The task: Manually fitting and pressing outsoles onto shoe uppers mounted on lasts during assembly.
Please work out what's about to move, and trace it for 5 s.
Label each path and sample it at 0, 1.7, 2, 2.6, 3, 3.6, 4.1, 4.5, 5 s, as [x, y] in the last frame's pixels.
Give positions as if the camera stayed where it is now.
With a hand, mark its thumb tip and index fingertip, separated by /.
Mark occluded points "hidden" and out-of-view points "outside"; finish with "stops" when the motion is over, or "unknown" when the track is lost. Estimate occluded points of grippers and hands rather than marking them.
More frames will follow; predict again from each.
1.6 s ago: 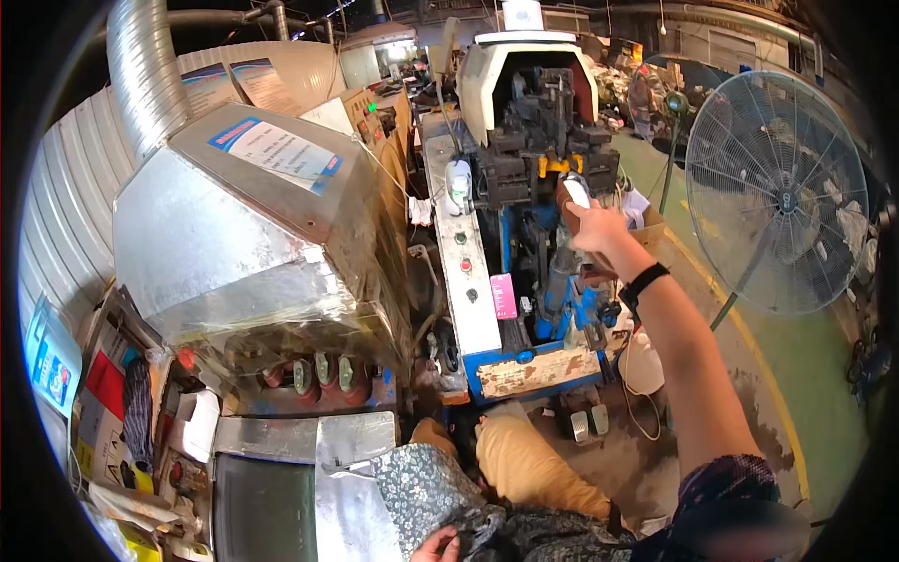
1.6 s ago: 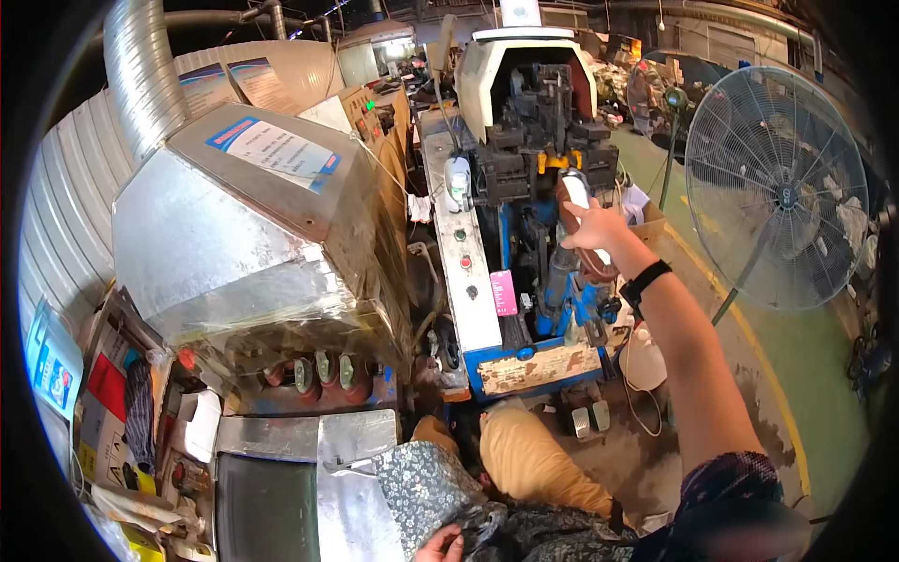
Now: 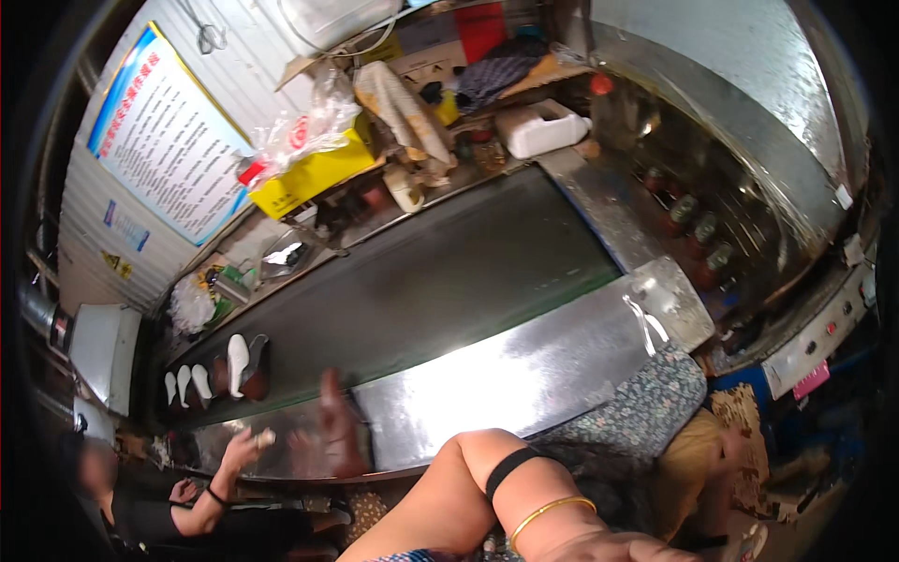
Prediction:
brown loafer on green last: [341, 426] [693, 420] [690, 425] [654, 449] [661, 446] [647, 437] [685, 424] [632, 433] [652, 444]
left hand: outside [655, 425]/[666, 377] [661, 421]/[665, 376] [641, 420]/[648, 392] [643, 416]/[652, 388] [626, 374]/[631, 368] [619, 454]/[630, 396] [607, 416]/[609, 367] [647, 396]/[646, 406]
right hand: [719, 445]/[723, 433] [667, 413]/[671, 391] [680, 399]/[683, 392] [655, 434]/[626, 450] [642, 431]/[654, 426] [642, 426]/[648, 412] [665, 428]/[685, 406] [689, 430]/[644, 415] [669, 428]/[655, 423]

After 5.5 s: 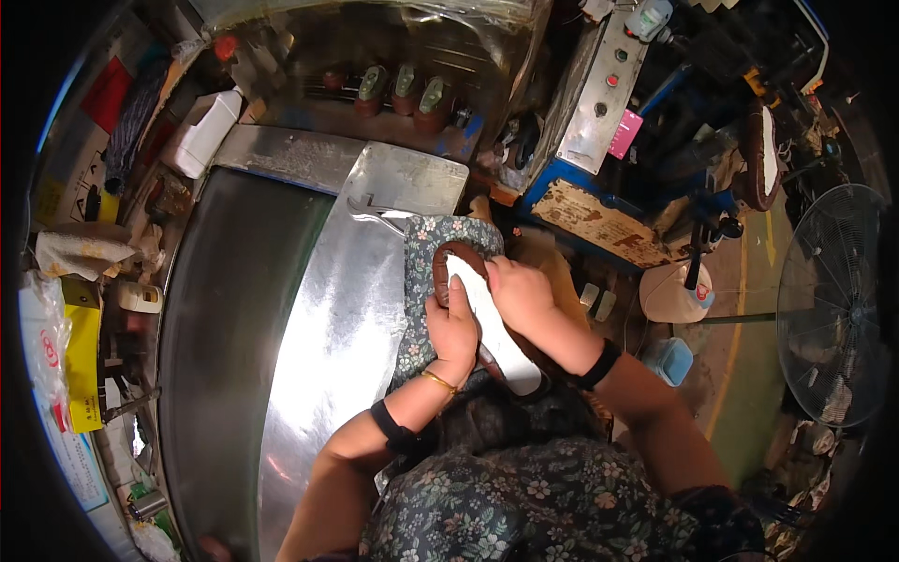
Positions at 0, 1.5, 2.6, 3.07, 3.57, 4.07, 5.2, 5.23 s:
brown loafer on green last: [761, 155] [761, 143] [363, 111] [321, 99] stops
brown loafer on green last: [485, 318] [330, 338] [344, 323] [405, 385] [794, 147] [787, 146] [777, 164] [777, 164]
left hand: [456, 279]/[453, 291] [446, 279]/[430, 244] [341, 381]/[306, 341] [368, 394]/[376, 368] [442, 363]/[446, 349] [442, 365]/[445, 351] [266, 474]/[245, 479] [261, 482]/[240, 491]
right hand: [487, 264]/[499, 269] [742, 185]/[776, 164] [359, 112]/[368, 103] [468, 420]/[429, 361] [745, 185]/[767, 150] [738, 163]/[757, 135] [669, 157]/[663, 133] [652, 178]/[646, 155]

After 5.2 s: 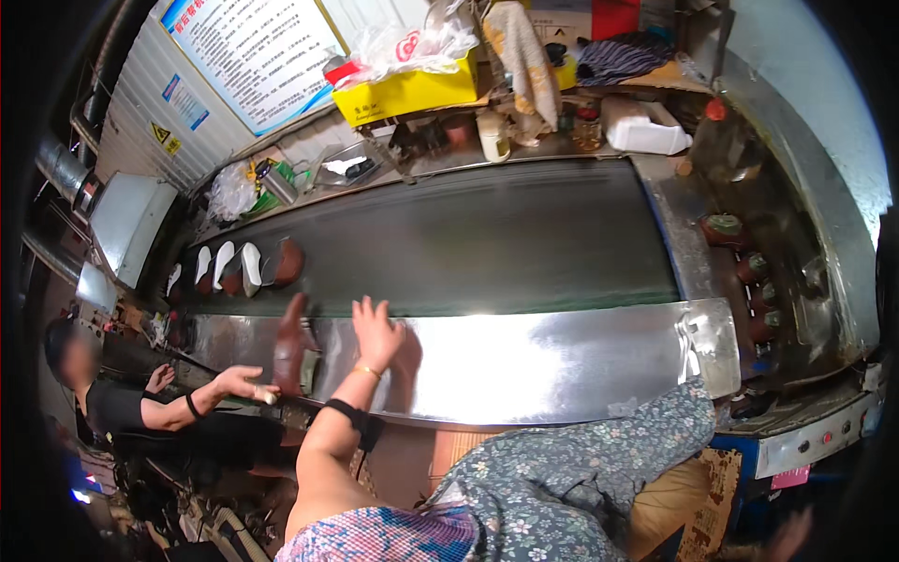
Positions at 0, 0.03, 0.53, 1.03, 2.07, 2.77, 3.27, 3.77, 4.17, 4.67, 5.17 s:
brown loafer on green last: [292, 347] [292, 347] [394, 337] [676, 497] [654, 467] [659, 479] [654, 461] [654, 461] [652, 462] [652, 455] [634, 466]
left hand: [398, 324]/[382, 302] [386, 320]/[366, 299] [412, 346]/[417, 322] [627, 465]/[689, 419] [679, 447]/[692, 427] [687, 426]/[691, 418] [670, 386]/[673, 405] [653, 421]/[641, 423] [614, 471]/[618, 442] [622, 459]/[629, 444] [615, 446]/[594, 438]
right hand: [789, 515]/[805, 498] [770, 516]/[786, 500] [685, 455]/[698, 442] [726, 443]/[715, 421] [661, 467]/[651, 466] [648, 474]/[662, 459] [648, 457]/[663, 443] [653, 451]/[669, 445] [652, 455]/[673, 445] [675, 463]/[691, 448] [611, 467]/[669, 464]

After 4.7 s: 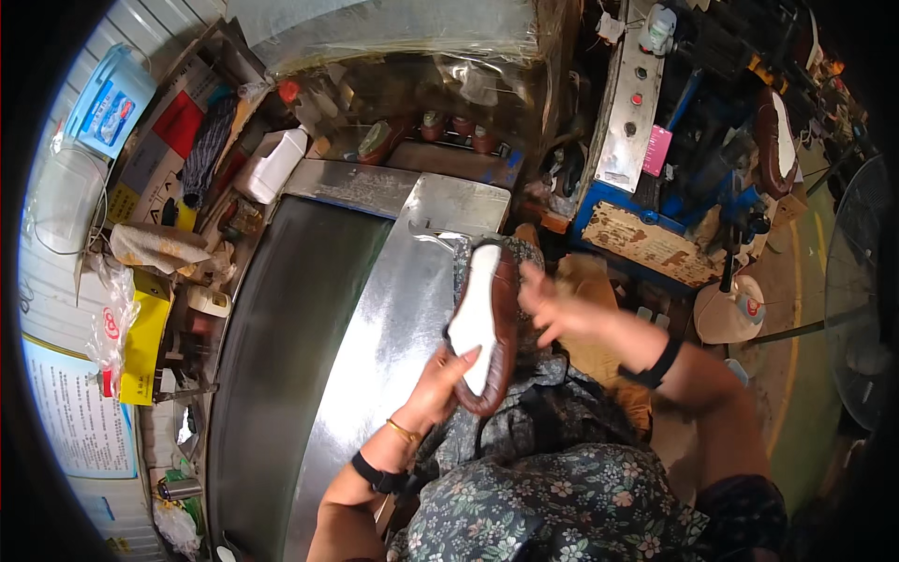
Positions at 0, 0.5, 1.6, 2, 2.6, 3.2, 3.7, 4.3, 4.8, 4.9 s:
brown loafer on green last: [777, 143] [777, 143] [790, 126] [521, 267] [477, 222] [448, 146] stops
brown loafer on green last: [483, 326] [501, 342] [400, 317] [400, 317] [391, 307] [515, 236] [791, 138] [778, 117] [773, 110] [772, 108]
left hand: [479, 354]/[481, 335] [479, 348]/[466, 363] [463, 363]/[455, 339] [474, 242]/[502, 226] [406, 340]/[371, 317] [482, 301]/[455, 259] [499, 382]/[500, 359] [504, 379]/[502, 353] [452, 383]/[445, 361] [406, 397]/[395, 379]
right hand: [518, 299]/[534, 266] [498, 360]/[536, 297] [760, 167]/[784, 136] [566, 359]/[611, 252] [524, 227]/[522, 214] [537, 279]/[542, 213] [774, 141]/[786, 113] [752, 133]/[762, 103] unknown

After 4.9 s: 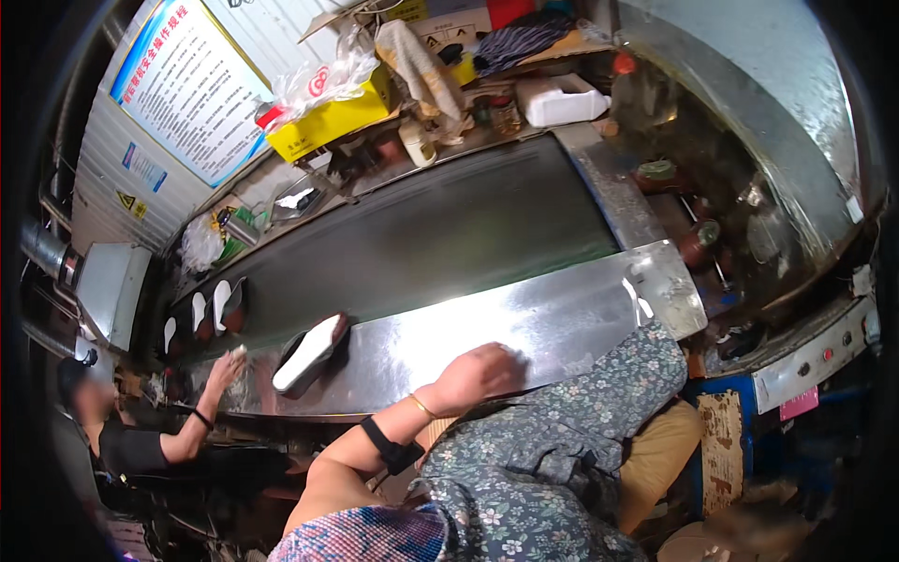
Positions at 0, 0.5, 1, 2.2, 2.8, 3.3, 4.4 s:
brown loafer on green last: [312, 354] [334, 370] [823, 465] [681, 399] [641, 436] [647, 441] [617, 416]
left hand: [499, 376]/[507, 357] [354, 336]/[346, 321] [521, 410]/[525, 333] [650, 396]/[670, 362] [631, 402]/[639, 377] [645, 370]/[655, 374] [589, 403]/[576, 401]

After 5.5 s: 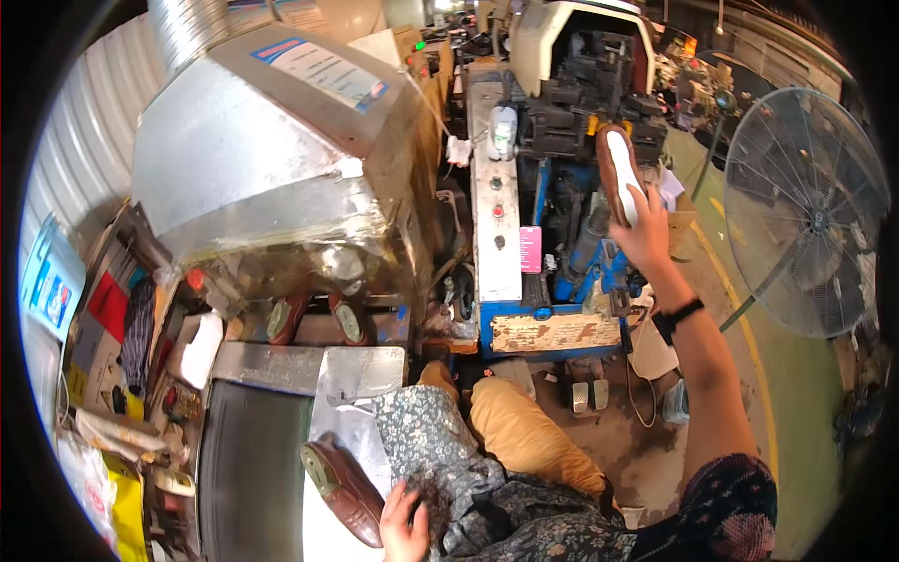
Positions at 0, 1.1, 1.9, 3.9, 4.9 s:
brown loafer on green last: [621, 176] [328, 347] [291, 328] stops
brown loafer on green last: [344, 490] [350, 486] [582, 204] [436, 427] [436, 427]
left hand: [423, 508]/[413, 492] [353, 476]/[322, 475] [451, 499]/[437, 477] [306, 532]/[326, 492] [220, 467]/[248, 419]
right hand: [620, 224]/[632, 182] [330, 349]/[332, 334] [593, 239]/[595, 192] [561, 300]/[555, 287] [522, 342]/[512, 335]

